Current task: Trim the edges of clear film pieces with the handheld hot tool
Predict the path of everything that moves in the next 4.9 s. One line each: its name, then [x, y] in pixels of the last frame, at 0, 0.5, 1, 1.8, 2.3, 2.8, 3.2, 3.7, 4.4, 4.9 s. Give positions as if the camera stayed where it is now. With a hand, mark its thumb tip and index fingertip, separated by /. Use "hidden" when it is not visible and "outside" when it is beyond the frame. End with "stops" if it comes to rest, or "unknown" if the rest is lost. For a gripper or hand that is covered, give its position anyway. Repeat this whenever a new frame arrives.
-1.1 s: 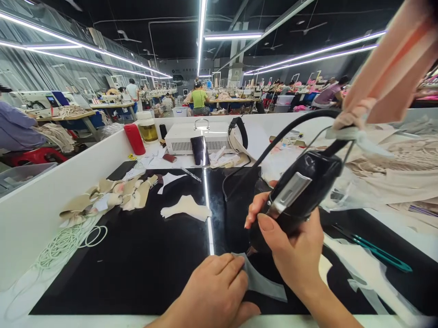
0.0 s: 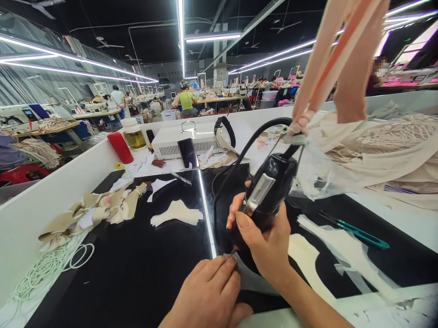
black handheld hot cutting tool: [266, 199] [261, 197] [256, 197] [342, 221] [332, 222] [322, 223] [307, 214] [310, 214] [315, 214] [323, 218]
clear film piece: [245, 275] [244, 276] [243, 275] [242, 272] [246, 273] [228, 267] [233, 266] stops
left hand: [258, 304]/[238, 280] [255, 304]/[239, 277] [253, 305]/[240, 275] [251, 307]/[244, 273] [256, 308]/[248, 280] [271, 286]/[274, 288] [268, 280]/[271, 286] [264, 278]/[265, 294] [266, 277]/[267, 288] [269, 279]/[267, 292]
right hand: [231, 209]/[248, 197] [228, 210]/[244, 199] [223, 210]/[236, 205] [293, 234]/[302, 222] [285, 232]/[299, 218] [281, 234]/[298, 230] [272, 234]/[295, 230] [274, 236]/[297, 235] [278, 233]/[299, 234] [283, 234]/[304, 235]

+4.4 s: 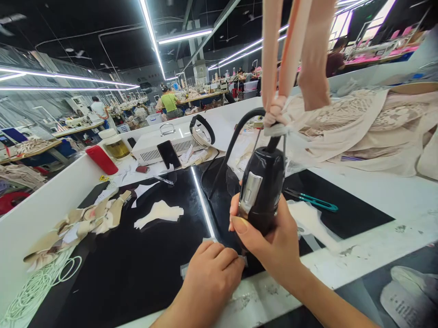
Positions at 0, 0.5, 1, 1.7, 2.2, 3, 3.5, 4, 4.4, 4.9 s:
black handheld hot cutting tool: [260, 193] [266, 195] [261, 198] [272, 201] [232, 202] [196, 203] [195, 210] [201, 214] stops
clear film piece: [210, 251] [210, 249] [211, 249] [212, 248] [215, 253] [210, 260] [207, 266] [201, 268] stops
left hand: [239, 255]/[241, 265] [239, 256]/[241, 268] [241, 257]/[241, 270] [244, 265]/[247, 267] [182, 276]/[188, 258] [192, 273]/[193, 267] [189, 270]/[194, 270] [186, 270]/[190, 277] [187, 269]/[189, 280] [185, 273]/[192, 275]
right hand: [227, 214]/[244, 211] [231, 214]/[250, 212] [234, 214]/[251, 217] [238, 218]/[250, 203] [197, 226]/[214, 219] [168, 224]/[185, 216] [165, 232]/[183, 222] [170, 240]/[187, 228] [169, 240]/[186, 230] [169, 237]/[186, 222]

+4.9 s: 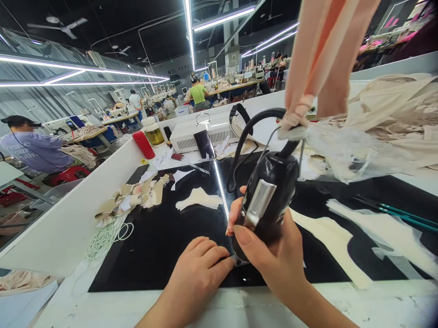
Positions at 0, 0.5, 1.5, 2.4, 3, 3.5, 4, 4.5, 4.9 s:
black handheld hot cutting tool: [267, 200] [267, 201] [262, 199] [266, 206] [255, 205] [308, 191] [298, 200] [314, 210] [305, 202]
clear film piece: [246, 259] [247, 259] [252, 259] [249, 260] [251, 260] [255, 256] [258, 260] [260, 257] [262, 258]
left hand: [229, 259]/[234, 263] [231, 263]/[237, 262] [235, 274]/[236, 267] [224, 266]/[229, 265] [225, 266]/[233, 262] [241, 269]/[248, 242] [254, 282]/[262, 241] [257, 292]/[265, 242] [258, 292]/[263, 245]
right hand: [229, 221]/[245, 209] [229, 220]/[245, 210] [224, 214]/[241, 205] [229, 219]/[241, 205] [222, 221]/[234, 209] [270, 205]/[278, 182] [258, 221]/[266, 193] [282, 221]/[286, 194] [278, 212]/[287, 186]

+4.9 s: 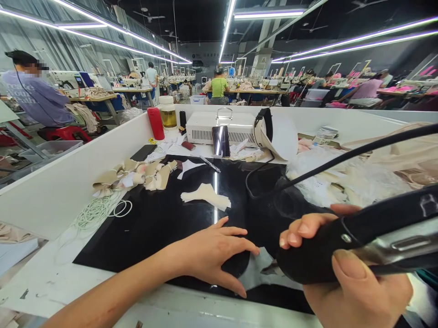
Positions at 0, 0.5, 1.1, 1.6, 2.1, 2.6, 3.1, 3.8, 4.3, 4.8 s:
black handheld hot cutting tool: [370, 239] [352, 212] [351, 225] [349, 239] [332, 244] [410, 229] [348, 216] [338, 216] [337, 224] [374, 240]
clear film piece: [261, 271] [263, 269] [260, 271] [249, 276] [244, 277] [247, 254] [242, 256] stops
left hand: [250, 303]/[265, 258] [257, 319]/[262, 252] [250, 317]/[260, 251] [247, 318]/[258, 249] [242, 303]/[254, 254] [222, 239]/[224, 246] [258, 303]/[258, 250] [252, 304]/[256, 245] [248, 300]/[255, 247] [251, 302]/[259, 248]
right hand: [332, 242]/[334, 212] [297, 216]/[308, 196] [292, 229]/[306, 207] [294, 237]/[296, 228] [286, 247]/[282, 229] [336, 229]/[346, 206] [298, 214]/[304, 204] [289, 215]/[302, 207] [285, 224]/[298, 214] [316, 240]/[317, 219]

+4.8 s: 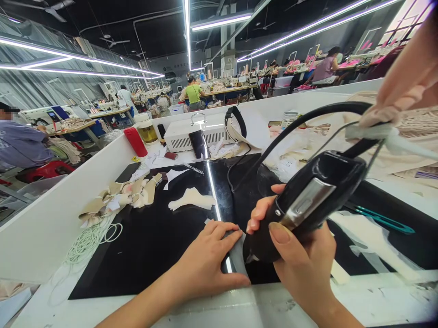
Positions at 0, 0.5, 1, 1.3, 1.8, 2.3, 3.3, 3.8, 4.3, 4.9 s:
black handheld hot cutting tool: [306, 204] [304, 207] [311, 207] [309, 210] [316, 211] [333, 182] [313, 197] [310, 196] [313, 194] [303, 200]
clear film piece: [235, 251] [236, 251] [236, 249] [236, 247] [238, 244] [248, 243] [245, 249] [246, 248] [248, 249] [244, 251]
left hand: [250, 290]/[250, 237] [250, 287]/[250, 239] [249, 284]/[249, 240] [248, 279]/[247, 246] [247, 274]/[246, 235] [244, 258]/[252, 263] [245, 272]/[252, 252] [242, 266]/[251, 251] [245, 283]/[255, 261] [249, 294]/[258, 261]
right hand: [267, 216]/[272, 198] [262, 219]/[270, 199] [267, 220]/[271, 200] [268, 224]/[268, 215] [270, 224]/[279, 200] [292, 190]/[304, 184] [270, 214]/[280, 188] [269, 210]/[278, 188] [272, 207]/[281, 184] [264, 217]/[270, 200]

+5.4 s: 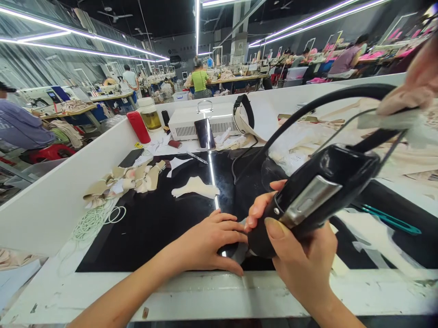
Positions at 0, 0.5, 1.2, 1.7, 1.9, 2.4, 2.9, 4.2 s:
black handheld hot cutting tool: [313, 199] [311, 207] [311, 200] [346, 187] [329, 189] [319, 192] [336, 188] [316, 176]
clear film piece: [242, 242] [240, 245] [241, 242] [253, 239] [253, 236] [251, 236] [255, 236] [243, 236]
left hand: [250, 278]/[257, 247] [246, 276]/[249, 249] [248, 284]/[254, 247] [250, 282]/[255, 244] [253, 281]/[258, 242] [250, 276]/[256, 245] [249, 274]/[257, 246] [230, 229]/[234, 219]
right hand: [265, 210]/[271, 198] [263, 223]/[265, 209] [267, 212]/[273, 193] [308, 193]/[312, 176] [292, 194]/[305, 182] [282, 196]/[298, 186] [295, 190]/[308, 185] [289, 182]/[304, 174]

